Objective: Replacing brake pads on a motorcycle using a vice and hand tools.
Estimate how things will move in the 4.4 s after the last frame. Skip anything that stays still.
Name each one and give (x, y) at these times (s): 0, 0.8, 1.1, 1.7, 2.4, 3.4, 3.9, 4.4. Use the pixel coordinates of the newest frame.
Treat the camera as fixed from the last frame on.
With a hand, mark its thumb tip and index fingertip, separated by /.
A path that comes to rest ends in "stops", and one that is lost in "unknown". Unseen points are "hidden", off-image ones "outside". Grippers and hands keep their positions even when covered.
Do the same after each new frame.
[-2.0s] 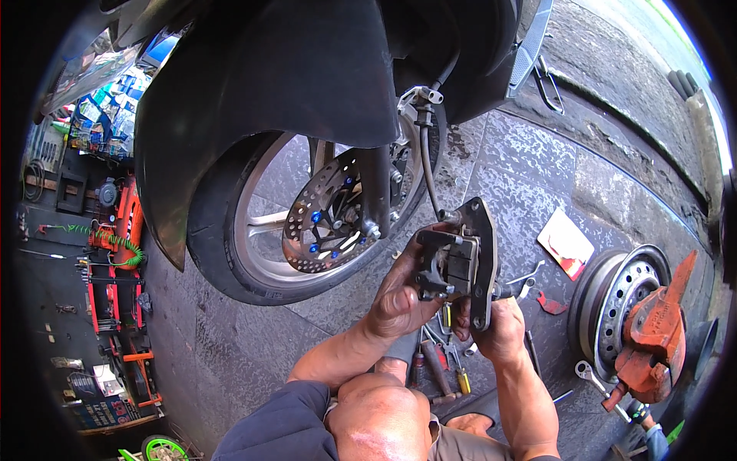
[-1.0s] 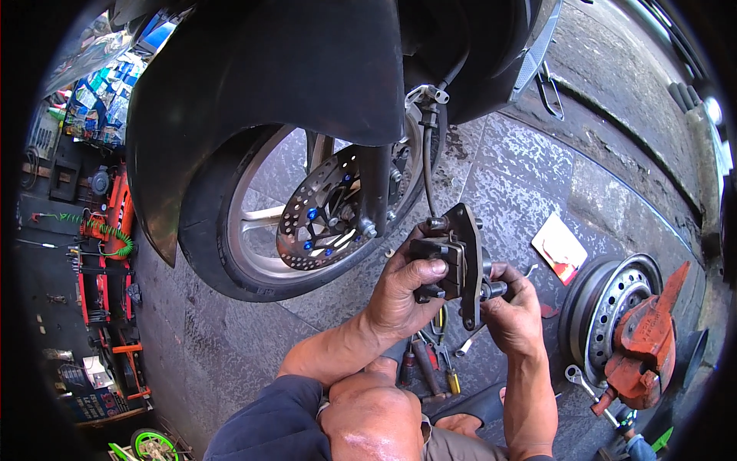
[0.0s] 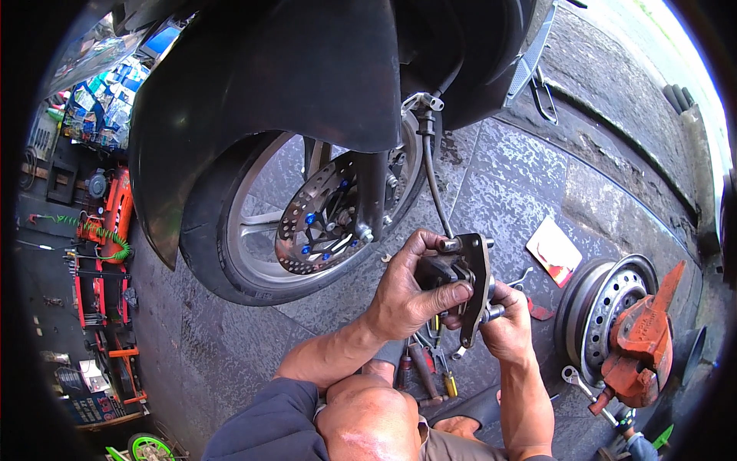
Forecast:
black brake caliper with bracket: (463, 282) (456, 272) (451, 272) (417, 250) (447, 256) (453, 258) (444, 254) (438, 254)
brake pad: hidden hidden hidden hidden (523, 209) (450, 230) (436, 237) (438, 245)
left hand: (468, 291)/(451, 250) (451, 261)/(463, 233) (443, 264)/(452, 236) (382, 226)/(423, 217) (430, 258)/(436, 225) (445, 252)/(451, 229) (421, 254)/(447, 235) (417, 244)/(452, 231)
right hand: (460, 305)/(456, 292) (471, 297)/(456, 300) (470, 293)/(458, 313) (400, 272)/(412, 265) (524, 227)/(520, 219) (467, 249)/(478, 243) (444, 261)/(459, 249) (435, 274)/(452, 244)

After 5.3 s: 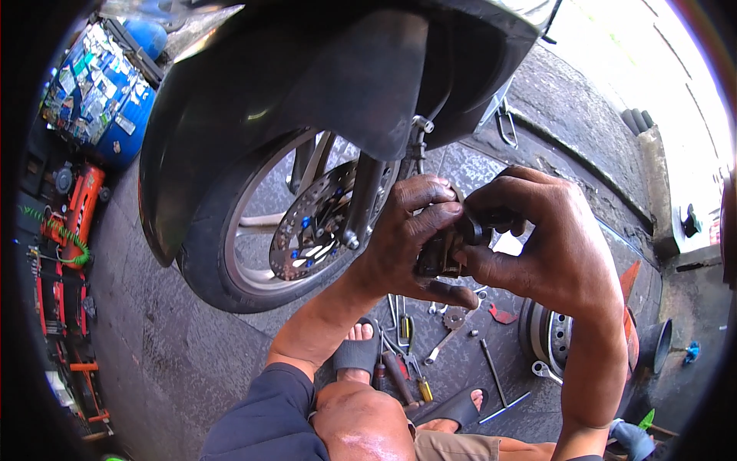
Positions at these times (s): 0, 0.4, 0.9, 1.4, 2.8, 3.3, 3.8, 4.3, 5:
black brake caliper with bracket: (454, 240) (460, 221) (465, 217) (481, 231) (424, 222) (456, 222) (460, 212) (457, 207) (451, 207)
brake pad: (447, 251) (458, 236) (464, 227) (479, 243) (418, 229) (447, 228) (454, 197) (456, 187) (450, 185)
long T-handle socket wrench: (504, 407) (504, 407) (504, 407) (504, 407) (504, 407) (504, 407) (525, 357) (534, 301) (526, 296)
left hand: (472, 310)/(459, 208) (481, 283)/(452, 198) (484, 279)/(461, 198) (496, 280)/(494, 213) (445, 289)/(414, 193) (443, 255)/(430, 182) (440, 204)/(452, 175) (451, 166)/(462, 172) (446, 165)/(463, 176)
right hand: (476, 255)/(481, 208) (481, 228)/(490, 179) (507, 251)/(496, 248) (504, 255)/(499, 278) (474, 300)/(471, 315) (502, 402)/(506, 400) (581, 386)/(548, 394) (574, 382)/(578, 370) (575, 370)/(579, 359)

